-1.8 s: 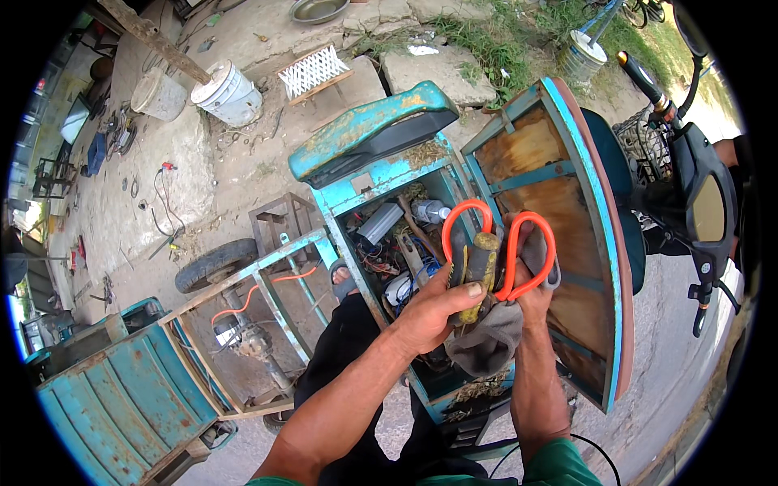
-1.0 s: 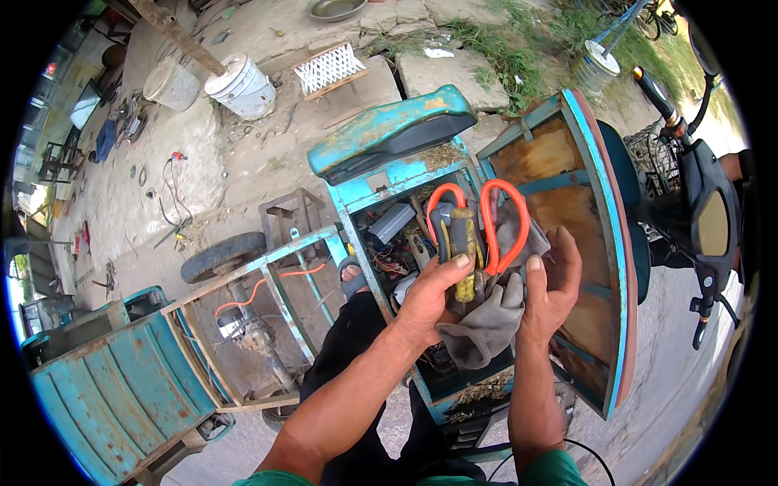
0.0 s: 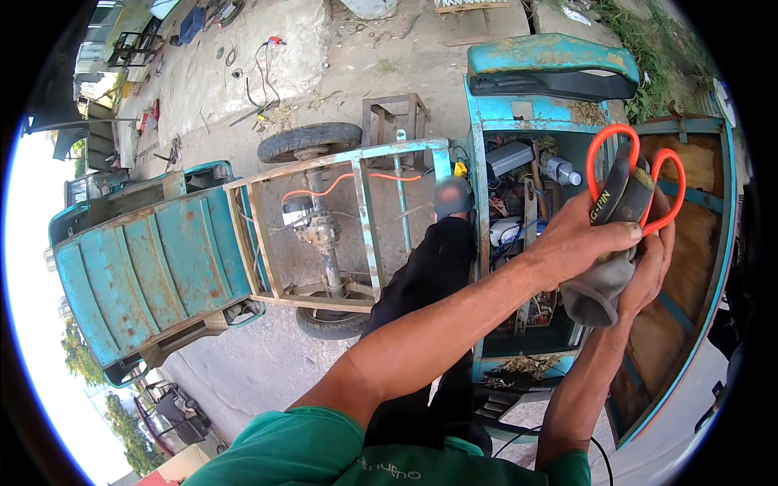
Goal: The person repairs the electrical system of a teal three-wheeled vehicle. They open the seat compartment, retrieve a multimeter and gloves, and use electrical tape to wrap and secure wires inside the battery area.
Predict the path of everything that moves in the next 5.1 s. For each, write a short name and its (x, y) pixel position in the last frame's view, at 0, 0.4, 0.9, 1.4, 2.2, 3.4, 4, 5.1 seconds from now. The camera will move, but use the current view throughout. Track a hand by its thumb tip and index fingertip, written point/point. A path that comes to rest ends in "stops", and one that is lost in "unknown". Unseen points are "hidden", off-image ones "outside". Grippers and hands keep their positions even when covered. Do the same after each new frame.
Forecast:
orange-handled scissors: (632, 194) (634, 188) (634, 192) (647, 221) (635, 225) (640, 225) (629, 226) (619, 200)
yellow and black screwdriver: (633, 204) (627, 200) (622, 207) (643, 236) (630, 241) (627, 234) (607, 225) (580, 196)
yellow and black pliers: (608, 197) (604, 195) (603, 193) (633, 220) (612, 221) (610, 223) (592, 214) (579, 250)
grey work gloves: (598, 289) (590, 290) (558, 287) (556, 304) (547, 300) (577, 298) (543, 293) (602, 311)
left hand: (631, 235)/(630, 205) (631, 223)/(622, 192) (626, 203)/(617, 188) (637, 220)/(628, 210) (629, 234)/(619, 217) (632, 265)/(617, 219) (618, 250)/(600, 215) (584, 226)/(622, 220)
right hand: (654, 224)/(652, 187) (662, 222)/(651, 183) (640, 218)/(654, 186) (642, 241)/(658, 210) (652, 252)/(648, 216) (642, 234)/(628, 219) (636, 231)/(627, 221) (648, 235)/(639, 226)

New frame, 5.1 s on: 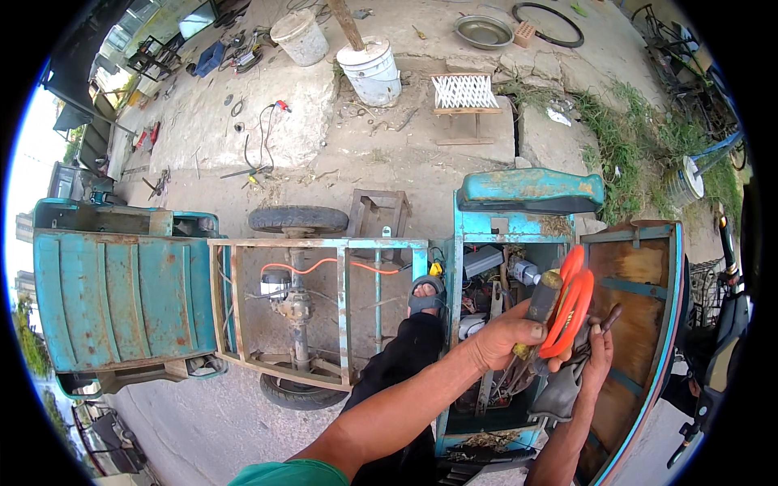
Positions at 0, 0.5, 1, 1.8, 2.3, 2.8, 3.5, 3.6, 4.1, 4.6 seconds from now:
orange-handled scissors: (568, 310) (513, 300) (568, 298) (574, 335) (579, 354) (550, 400) (507, 457) (506, 451) (508, 437) (503, 433)
yellow and black screwdriver: (539, 309) (490, 289) (547, 293) (573, 336) (577, 366) (551, 412) (508, 459) (507, 452) (506, 437) (500, 432)
yellow and black pliers: (535, 346) (479, 325) (536, 286) (587, 331) (602, 360) (588, 364) (583, 369) (584, 371) (588, 374) (592, 379)
grey work gloves: (560, 389) (406, 103) (416, 138) stops
left hand: (539, 332)/(571, 321) (477, 330)/(529, 310) (555, 322)/(553, 294) (581, 348)/(567, 322) (575, 358)/(564, 342) (579, 339)/(565, 344) (584, 348)/(568, 351) (584, 350)/(568, 352) (587, 356)/(570, 355) (589, 366)/(574, 362)
right hand: (598, 324)/(591, 317) (454, 95)/(466, 88) (578, 342)/(564, 295) (537, 359)/(566, 334) (545, 373)/(564, 357) (529, 423)/(545, 408) (493, 456)/(495, 457) (495, 451)/(496, 452) (496, 433)/(495, 436) (484, 436)/(487, 432)

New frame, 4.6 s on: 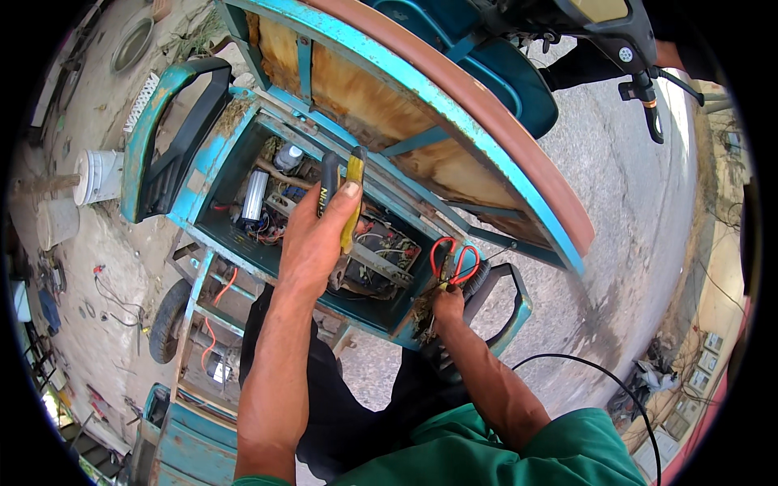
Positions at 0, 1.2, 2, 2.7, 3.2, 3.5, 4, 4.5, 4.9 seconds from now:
yellow and black pliers: (345, 204) (338, 212) (319, 189) (480, 330) (468, 309) (456, 296) (456, 296) (456, 296) hidden
left hand: (351, 185)/(353, 190) (343, 182)/(361, 190) (355, 177)/(370, 199) (441, 256)/(433, 238) (462, 265)/(451, 236) (425, 239)/(416, 212) (214, 167)/(253, 154) (138, 209)/(170, 181) (117, 235)/(135, 201)
right hand: (438, 289)/(438, 282) (435, 293)/(433, 303) (410, 286)/(412, 294) (451, 352)/(441, 347) (448, 335)/(446, 329) (435, 340)/(433, 335) (399, 324)/(397, 329) (344, 261)/(344, 262) (307, 255)/(312, 239)

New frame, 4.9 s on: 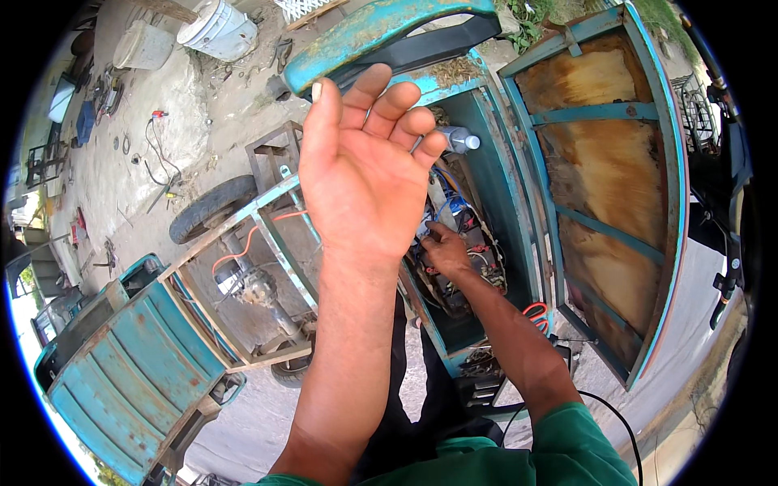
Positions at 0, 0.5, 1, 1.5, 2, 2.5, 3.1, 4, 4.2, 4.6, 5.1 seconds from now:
left hand: (315, 91)/(384, 73) (261, 111)/(325, 76) (256, 109)/(318, 73) (265, 110)/(329, 75) (263, 110)/(326, 75) (306, 111)/(365, 84) unknown
right hand: (422, 240)/(429, 226) (414, 231)/(433, 205) (407, 224)/(405, 216) (420, 236)/(416, 232) (415, 241)/(412, 237) (417, 250)/(413, 250) (417, 261)/(416, 262) (407, 255)/(407, 261) stops

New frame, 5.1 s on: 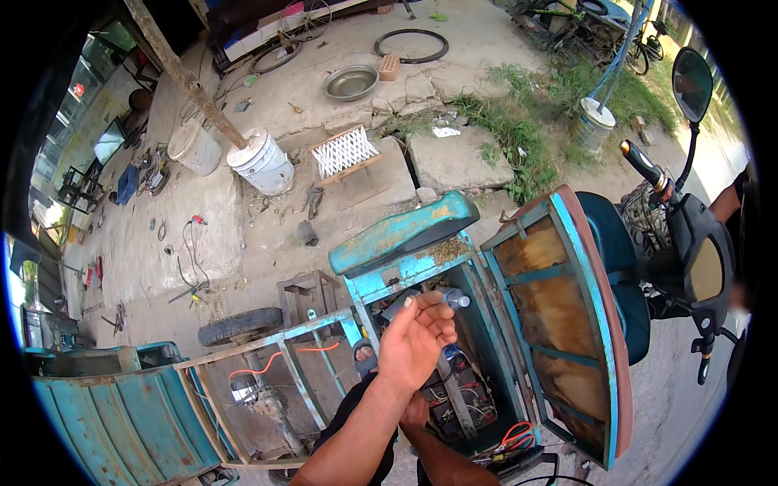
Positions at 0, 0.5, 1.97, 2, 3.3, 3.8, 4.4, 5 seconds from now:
left hand: (407, 300)/(440, 297) (419, 283)/(448, 282) (503, 386)/(496, 368) (507, 407)/(501, 389) (487, 427)/(478, 419) (501, 420)/(498, 412) (515, 418)/(509, 411) (515, 415)/(514, 413)

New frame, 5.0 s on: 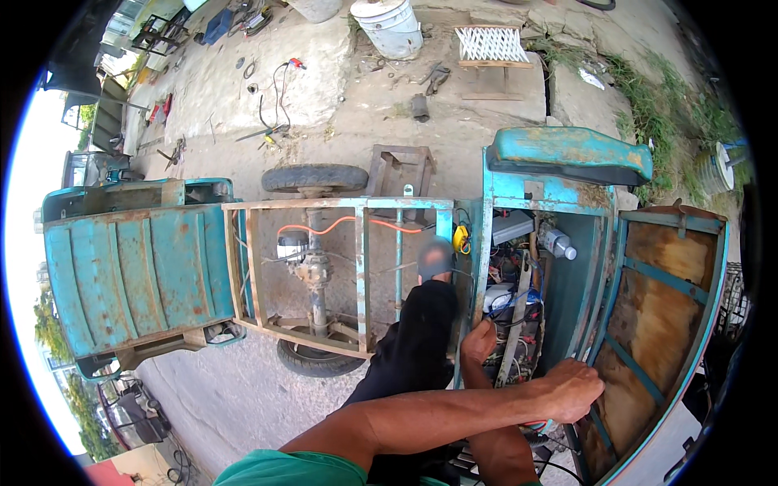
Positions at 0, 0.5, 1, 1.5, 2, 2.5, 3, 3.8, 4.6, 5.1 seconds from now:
left hand: (580, 403)/(578, 399) (578, 400)/(578, 394) (588, 395)/(591, 380) (586, 394)/(589, 377) (582, 402)/(584, 386) (577, 412)/(576, 395) (579, 413)/(578, 397) stops
right hand: (489, 319)/(480, 325) (491, 317)/(486, 318) (496, 311)/(493, 313) (488, 312)/(483, 316) (486, 318)/(479, 324) (484, 319)/(473, 325) stops

